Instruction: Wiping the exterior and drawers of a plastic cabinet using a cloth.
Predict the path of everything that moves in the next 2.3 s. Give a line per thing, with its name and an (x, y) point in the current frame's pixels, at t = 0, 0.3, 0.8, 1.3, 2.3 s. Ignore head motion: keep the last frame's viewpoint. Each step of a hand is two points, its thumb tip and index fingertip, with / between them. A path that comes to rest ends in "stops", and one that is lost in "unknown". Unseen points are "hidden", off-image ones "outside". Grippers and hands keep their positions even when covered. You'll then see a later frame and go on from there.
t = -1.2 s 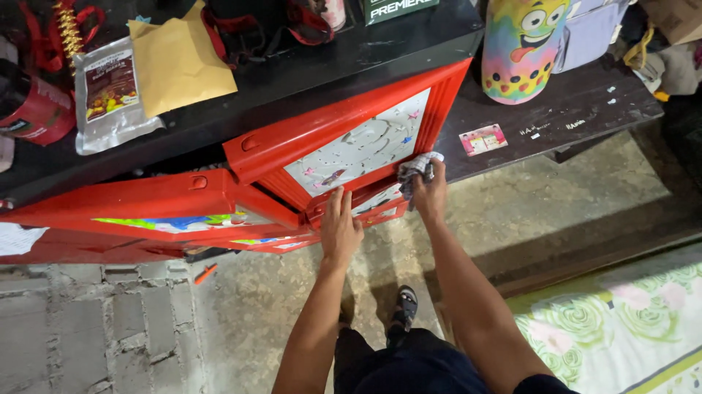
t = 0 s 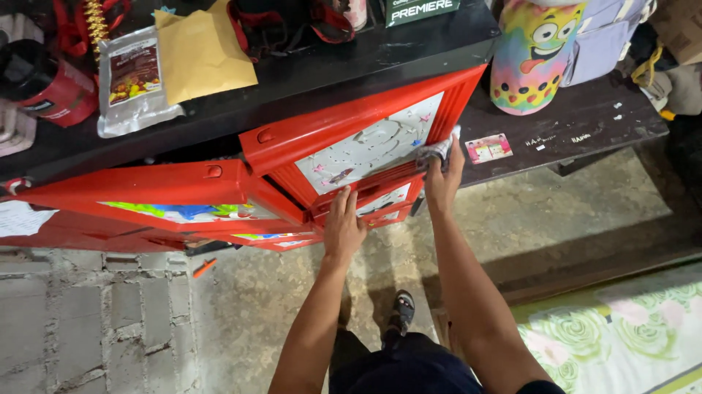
grey checked cloth: (438, 151) (413, 159) (392, 164) (343, 171) (340, 218)
left hand: (357, 216)/(352, 190) (356, 220)/(351, 192) (332, 207)/(325, 181) (316, 210)/(311, 185) (312, 221)/(317, 206)
right hand: (436, 156)/(453, 133) (404, 168)/(434, 155) (413, 161)/(421, 149) (348, 178)/(367, 159) (357, 218)/(345, 199)

